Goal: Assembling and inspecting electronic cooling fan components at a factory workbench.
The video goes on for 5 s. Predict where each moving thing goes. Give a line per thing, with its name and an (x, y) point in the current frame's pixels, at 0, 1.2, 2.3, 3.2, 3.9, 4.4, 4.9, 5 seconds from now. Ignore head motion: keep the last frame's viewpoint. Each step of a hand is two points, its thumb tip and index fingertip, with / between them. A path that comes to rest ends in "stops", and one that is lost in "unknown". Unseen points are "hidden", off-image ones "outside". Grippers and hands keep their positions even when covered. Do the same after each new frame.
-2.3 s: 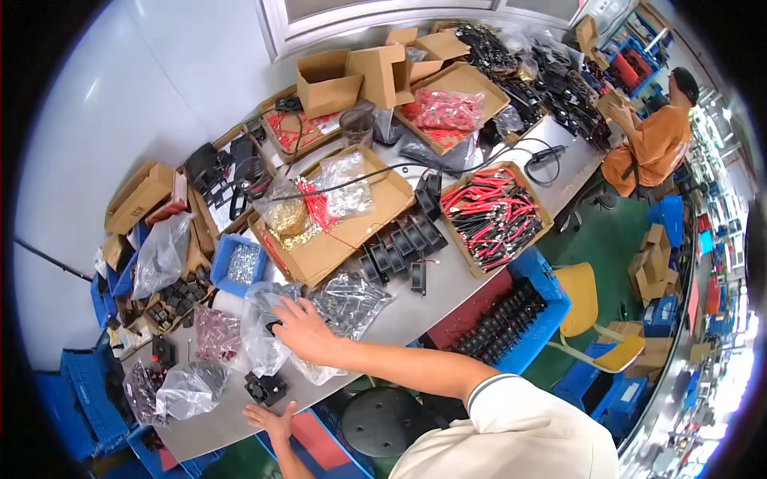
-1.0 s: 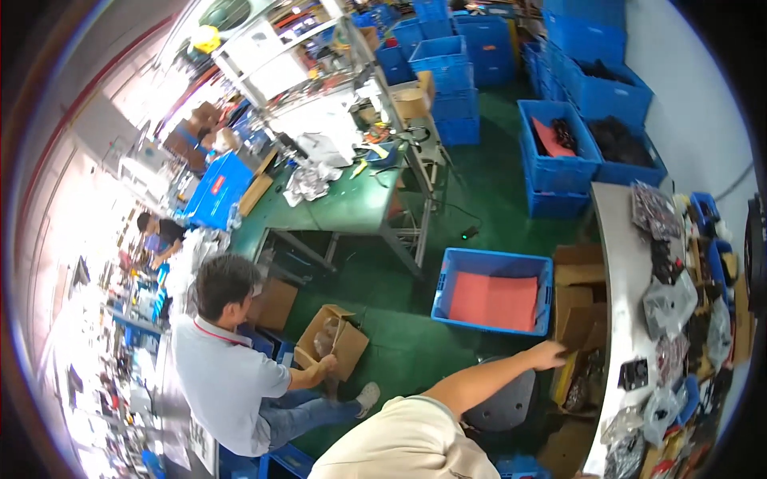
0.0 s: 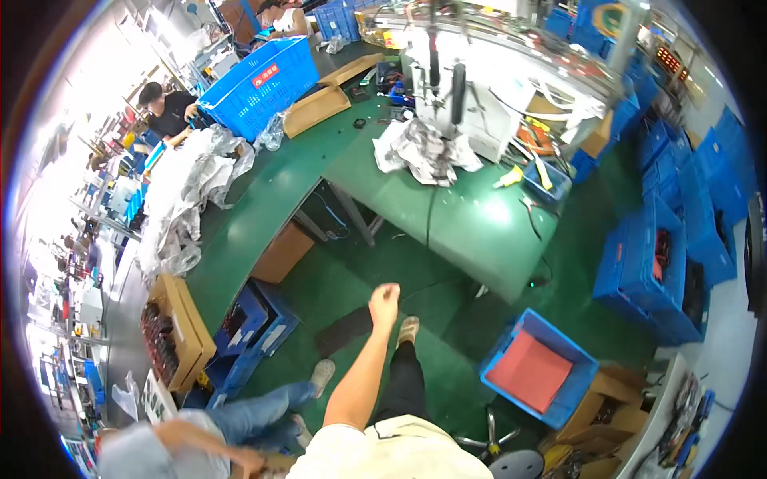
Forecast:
clear bag of small metal fasteners: hidden (397, 153) (406, 124) (373, 99) (502, 348) outside outside outside
left hand: (396, 287)/(394, 286) (387, 175)/(385, 158) (409, 107)/(404, 114) (350, 49)/(348, 58) (536, 256)/(521, 265) (578, 478)/(574, 475) outside outside
right hand: outside (365, 173)/(366, 163) (414, 128)/(413, 134) (349, 88)/(352, 96) (490, 384)/(485, 386) outside outside outside

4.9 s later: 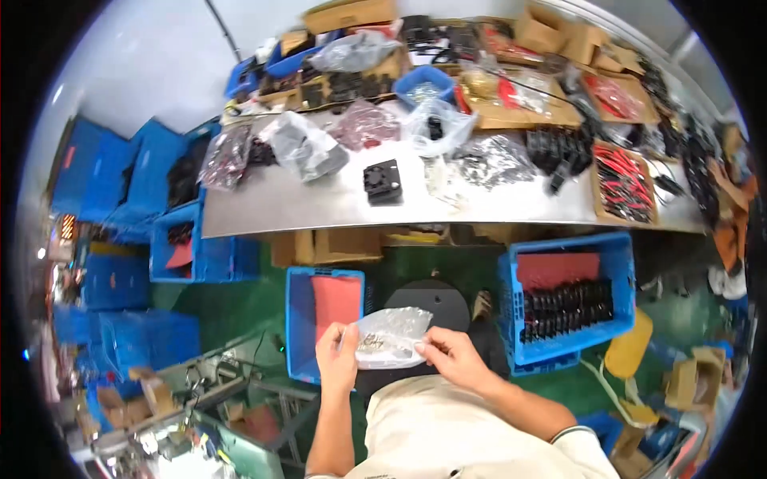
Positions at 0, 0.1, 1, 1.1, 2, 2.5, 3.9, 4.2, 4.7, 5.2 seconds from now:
clear bag of small metal fasteners: (391, 338) (380, 327) (302, 182) (301, 180) (323, 181) (314, 179) (320, 187) stops
left hand: (355, 328)/(355, 342) (336, 316)/(339, 332) (296, 203)/(292, 208) (291, 207)/(277, 206) (327, 222)/(326, 201) (314, 206)/(317, 192) (304, 163)/(297, 153) (296, 168)/(292, 157) (294, 166)/(292, 156) (289, 169)/(289, 157)
right hand: (418, 350)/(425, 355) (409, 332)/(419, 335) (338, 184)/(349, 185) (335, 187)/(346, 188) (337, 215)/(334, 204) (336, 204)/(332, 199) (316, 149)/(311, 146) (304, 152)/(301, 152) (310, 149)/(309, 145) (310, 152)/(307, 145)

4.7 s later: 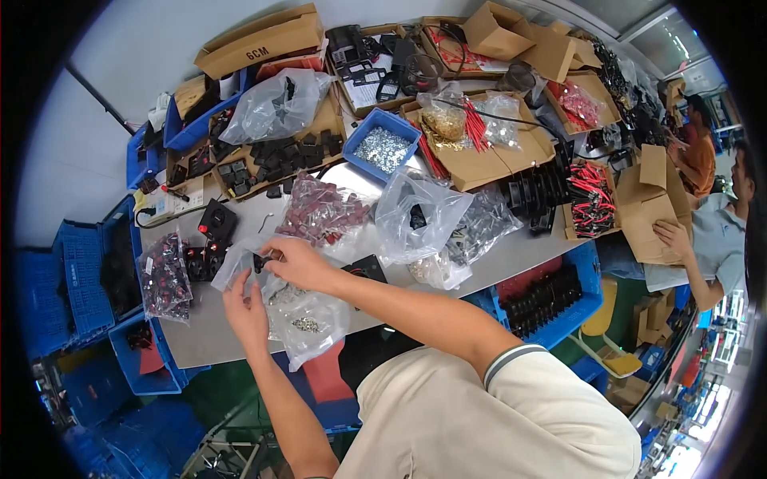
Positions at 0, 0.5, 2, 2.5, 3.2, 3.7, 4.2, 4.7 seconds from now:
clear bag of small metal fasteners: (308, 322) (308, 322) (308, 322) (308, 322) (308, 322) (290, 295) (302, 308) (308, 333)
translucent bag of black plastic parts: (248, 266) (247, 268) (260, 252) (257, 250) (273, 262) stops
small black terminal post: hidden hidden hidden hidden (293, 280) (317, 301) (340, 318) (359, 332)
left hand: (255, 286)/(247, 271) (250, 290)/(243, 273) (282, 275)/(284, 265) (269, 283)/(251, 263) (293, 338)/(287, 327) (280, 337)/(275, 327) (298, 337)/(277, 315) (330, 356)/(319, 346)
right hand: (269, 266)/(265, 258) (272, 272)/(264, 263) (295, 253)/(283, 250) (285, 261)/(277, 255) (302, 290)/(287, 283) (288, 334)/(287, 331) (310, 317)/(296, 302) (365, 335)/(355, 332)

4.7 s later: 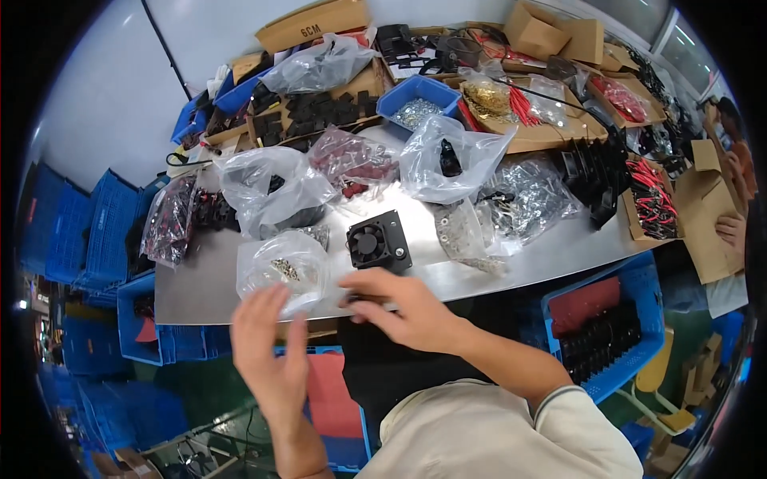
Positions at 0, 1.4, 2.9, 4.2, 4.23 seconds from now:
small black terminal post: (352, 297) (426, 277) hidden hidden hidden
left hand: (302, 319)/(286, 292) (386, 304)/(383, 289) (279, 222)/(275, 198) (277, 322)/(262, 297) (278, 323)/(262, 298)
right hand: (360, 304)/(346, 295) (437, 277)/(425, 267) (390, 280)/(373, 271) (285, 290)/(283, 283) (285, 290)/(283, 284)

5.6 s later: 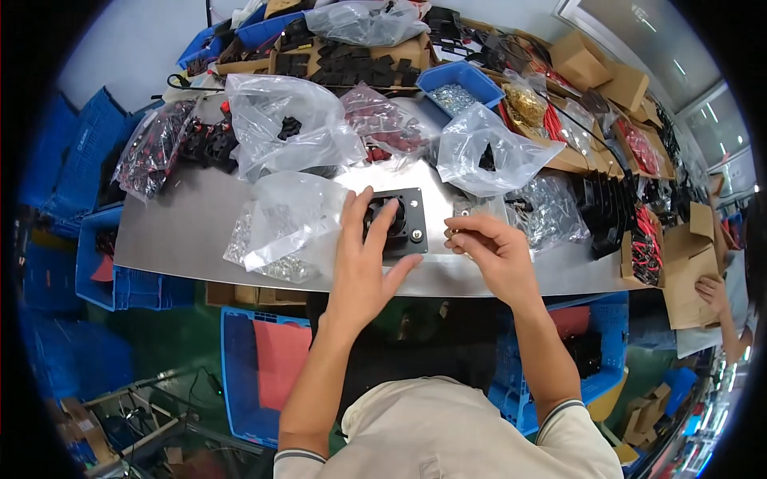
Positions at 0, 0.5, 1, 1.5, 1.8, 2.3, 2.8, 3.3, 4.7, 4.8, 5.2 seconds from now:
black cooling fan on mounting plate: (394, 222) (397, 223) (398, 224) (399, 224) (400, 224) (401, 223) (395, 224) (387, 223) (374, 252) (375, 251) (391, 257)
small black terminal post: (453, 236) (422, 238) (422, 239) (420, 236) (422, 233) (422, 232) (421, 231) (417, 232) (428, 259) (430, 259) (431, 252)
right hand: (456, 238)/(447, 224) (427, 239)/(420, 227) (426, 240)/(423, 227) (430, 236)/(420, 221) (436, 244)/(425, 220) (455, 241)/(432, 228) (453, 239)/(436, 217) (452, 248)/(438, 224) (428, 271)/(429, 249) (430, 271)/(431, 248) (432, 267)/(433, 240)

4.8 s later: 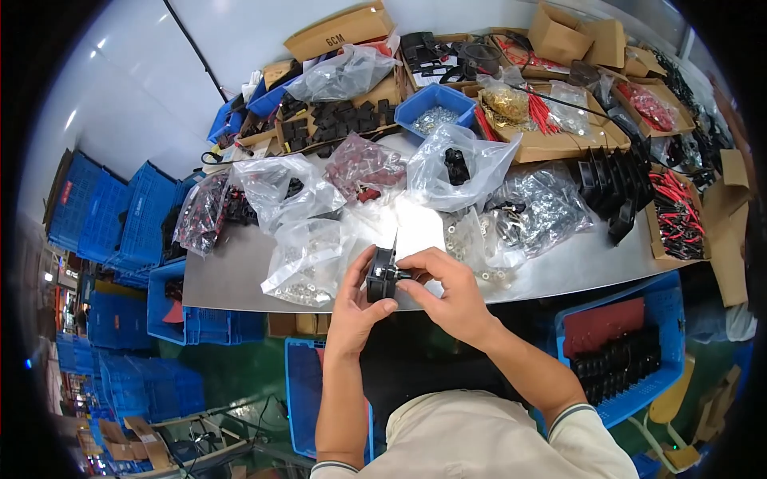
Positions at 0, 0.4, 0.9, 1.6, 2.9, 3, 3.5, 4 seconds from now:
left hand: (400, 306)/(373, 249) (387, 298)/(390, 257) (393, 296)/(377, 253) (410, 308)/(372, 251) (393, 288)/(390, 267) stops

